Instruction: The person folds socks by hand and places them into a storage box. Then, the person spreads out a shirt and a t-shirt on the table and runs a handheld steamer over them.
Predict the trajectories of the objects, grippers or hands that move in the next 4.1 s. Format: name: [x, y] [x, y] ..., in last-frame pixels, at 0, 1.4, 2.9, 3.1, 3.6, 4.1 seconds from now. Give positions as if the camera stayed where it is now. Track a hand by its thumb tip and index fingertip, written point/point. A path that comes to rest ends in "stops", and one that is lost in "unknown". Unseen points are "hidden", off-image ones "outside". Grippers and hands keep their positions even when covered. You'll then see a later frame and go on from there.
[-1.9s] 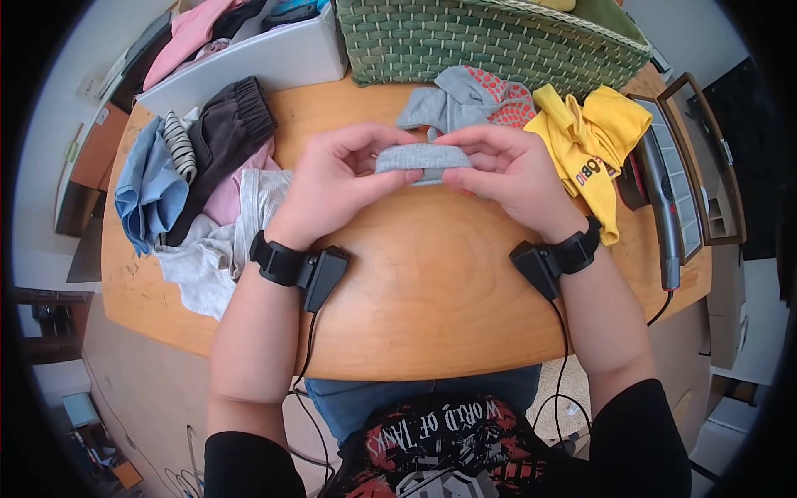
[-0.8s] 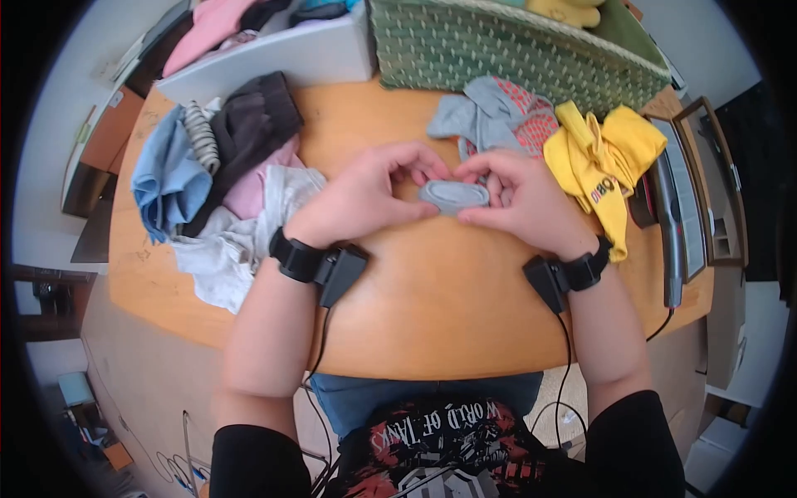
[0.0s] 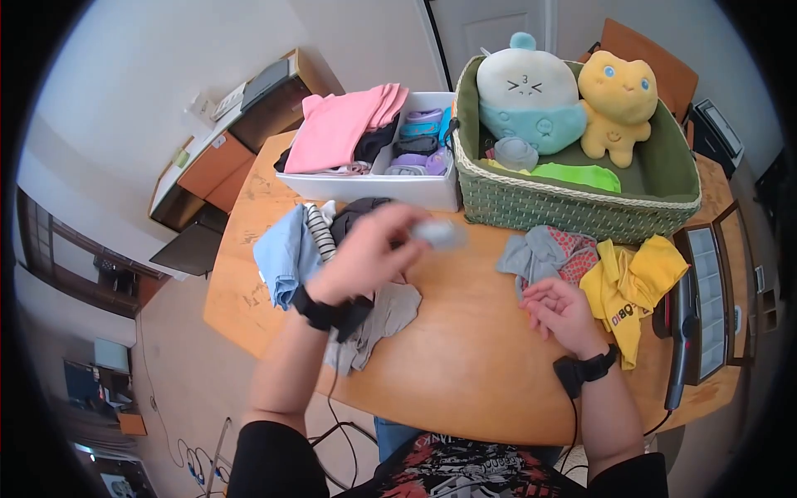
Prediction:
rolled gray sock: [437, 233] [397, 167] stops
gray sock with blue grips: hidden [541, 276] [470, 270] [474, 271] [502, 325] [517, 309]
gray sock with red grips: hidden [576, 265] [556, 269] [554, 270] [563, 266] [563, 266]
bunch of gray patterned socks: [548, 258] [550, 285] [498, 322] stops
left hand: [428, 249]/[433, 227] [497, 313]/[497, 285] [420, 253]/[440, 244] [423, 265]/[449, 253] [453, 329]/[466, 313] [436, 265]/[460, 301]
right hand: [529, 307]/[527, 296] [587, 278]/[582, 274] [553, 290]/[560, 264] [570, 289]/[571, 264] [522, 339]/[520, 310] [526, 321]/[528, 275]

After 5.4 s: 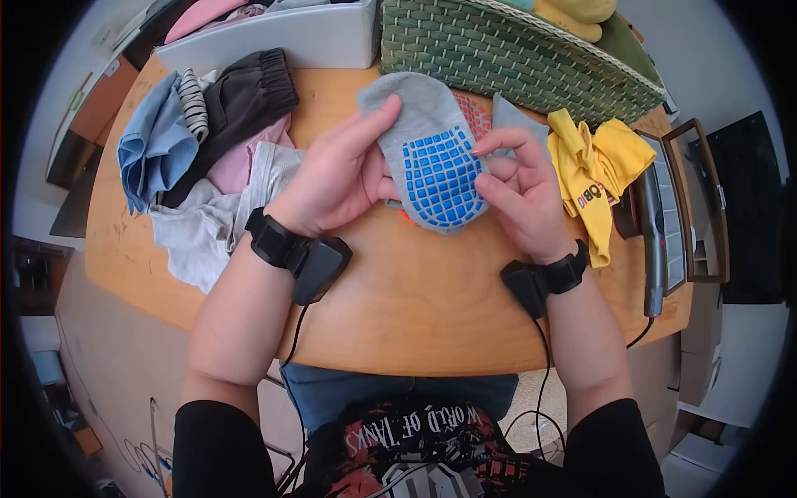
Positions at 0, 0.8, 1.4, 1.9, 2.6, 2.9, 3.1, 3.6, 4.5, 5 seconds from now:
gray sock with blue grips: [428, 152] [434, 133] [442, 134] [443, 134] [439, 135] [440, 136] [444, 139] [449, 146] [451, 151] [452, 153]
left hand: [384, 100]/[429, 104] [411, 137]/[438, 109] [435, 177]/[450, 135] [441, 191]/[453, 132] [426, 164]/[438, 128] [422, 163]/[442, 137] [426, 161]/[450, 137] [430, 157]/[454, 138] [440, 168]/[455, 143] [442, 168]/[457, 142]
right hand: [485, 178]/[476, 145] [466, 198]/[469, 175] [469, 178]/[479, 163] [478, 167]/[490, 157] [476, 173]/[474, 151] [463, 190]/[467, 156] [470, 181]/[473, 159] [471, 169]/[479, 157] [478, 171]/[486, 147] [479, 165]/[481, 148]

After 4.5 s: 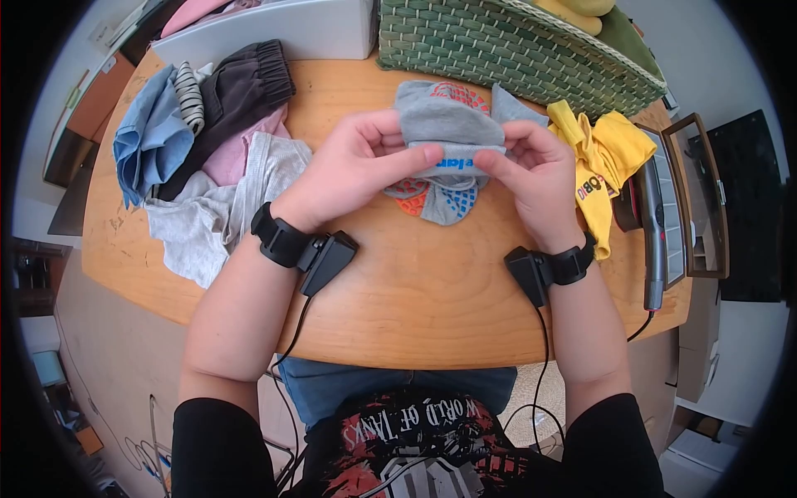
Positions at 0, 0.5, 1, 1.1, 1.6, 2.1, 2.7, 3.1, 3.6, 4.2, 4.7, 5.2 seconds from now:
gray sock with blue grips: [450, 139] [450, 142] [448, 138] [446, 133] [455, 135] [454, 136] [452, 143] [451, 146] [454, 124] [456, 123] [453, 126] [459, 115]
left hand: [438, 156]/[454, 132] [440, 156]/[456, 131] [436, 148]/[452, 130] [434, 140]/[451, 130] [432, 123]/[453, 121] [430, 126]/[453, 105] [455, 166]/[470, 126] [446, 163]/[462, 124] [445, 159]/[456, 132] [435, 135]/[448, 115] [440, 138]/[451, 112] [460, 138]/[476, 113]
right hand: [477, 160]/[485, 135] [478, 154]/[480, 137] [485, 147]/[487, 127] [482, 152]/[490, 133] [473, 165]/[481, 142] [475, 159]/[473, 141] [476, 158]/[487, 142] [472, 167]/[459, 136] [488, 151]/[476, 128] [485, 148]/[504, 123] [482, 149]/[504, 128] [484, 150]/[516, 122]

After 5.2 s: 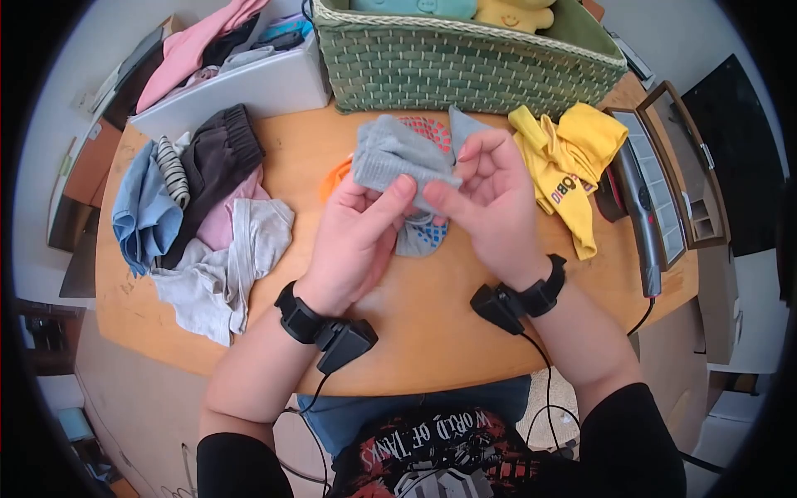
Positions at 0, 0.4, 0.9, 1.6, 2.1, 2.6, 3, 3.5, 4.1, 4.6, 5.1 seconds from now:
gray sock with blue grips: [401, 159] [409, 184] [414, 176] [423, 196] [419, 178] [413, 184] [420, 193] [423, 187] [414, 195] [412, 200] [407, 209]
left hand: [404, 182]/[418, 152] [389, 183]/[404, 157] [396, 179]/[407, 161] [405, 185]/[414, 162] [389, 181]/[390, 162] [393, 171]/[389, 154] [412, 188]/[405, 170] [409, 192]/[410, 161] [390, 178]/[393, 167] [383, 166]/[385, 182] [401, 191]/[399, 196]
right hand: [430, 188]/[461, 150] [456, 159]/[452, 143] [459, 154]/[454, 162] [437, 209]/[411, 170] [440, 179]/[425, 147] [415, 215]/[416, 132] [406, 245]/[423, 135] [409, 230]/[426, 142] [409, 233]/[419, 154] [407, 244]/[413, 159] [403, 254]/[397, 161]

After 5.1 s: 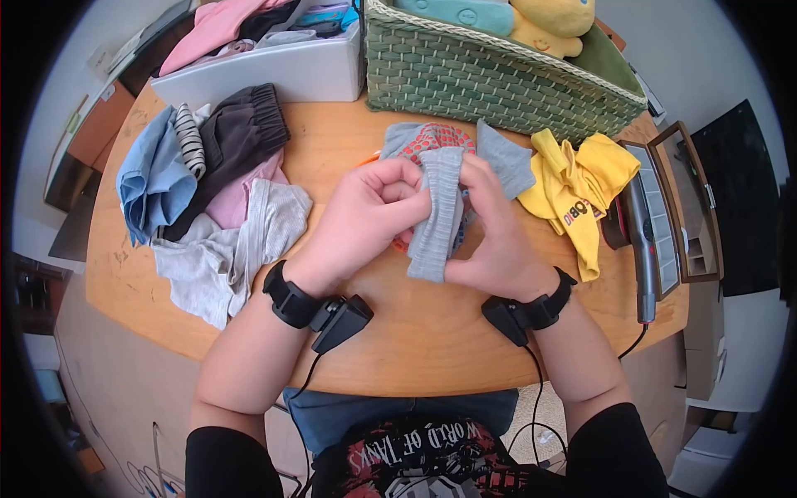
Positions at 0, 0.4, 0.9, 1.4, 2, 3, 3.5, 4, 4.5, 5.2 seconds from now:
gray sock with blue grips: [437, 212] [443, 210] [451, 206] [445, 213] [450, 213] [438, 197] [446, 178] [445, 183] [448, 187] [447, 178]
left hand: [433, 194]/[429, 198] [435, 186]/[433, 190] [440, 218]/[445, 191] [431, 187]/[437, 196] [435, 191]/[442, 191] [423, 174]/[430, 140] [420, 182]/[417, 152] [421, 193]/[438, 148] [411, 181]/[426, 164] [412, 159]/[425, 154]
right hand: [425, 256]/[435, 163] [427, 253]/[442, 162] [432, 243]/[455, 163] [429, 246]/[452, 165] [438, 243]/[458, 167] [453, 226]/[467, 216] [446, 211]/[481, 185] [457, 216]/[488, 188] [477, 206]/[493, 194] [486, 177]/[480, 152]

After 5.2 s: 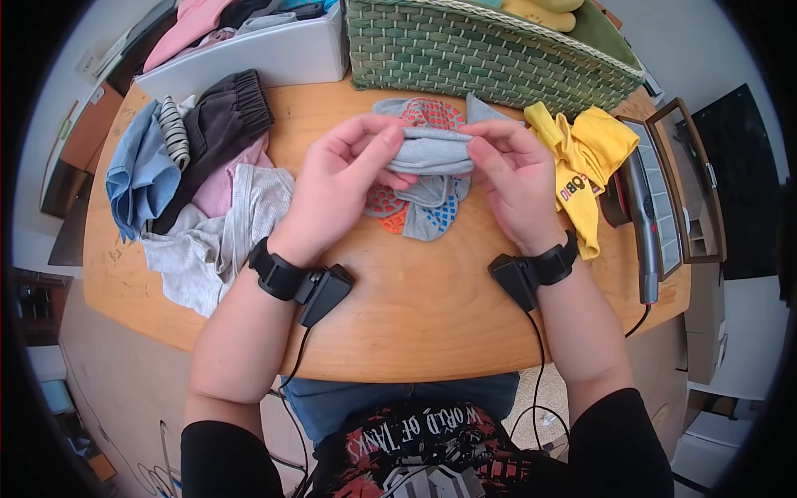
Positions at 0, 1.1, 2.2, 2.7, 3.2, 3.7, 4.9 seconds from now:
gray sock with blue grips: [433, 152] [425, 154] [428, 161] [425, 166] [429, 164] [428, 167] [450, 167]
left hand: [394, 132]/[410, 128] [412, 174]/[409, 142] [418, 187]/[418, 136] [419, 180]/[422, 146] [418, 179]/[425, 147] [420, 185]/[427, 144] [413, 170]/[408, 160]
right hand: [475, 149]/[468, 124] [453, 172]/[456, 134] [448, 183]/[447, 134] [447, 185]/[445, 142] [453, 170]/[453, 139] [461, 161]/[451, 135] [443, 174]/[444, 140]

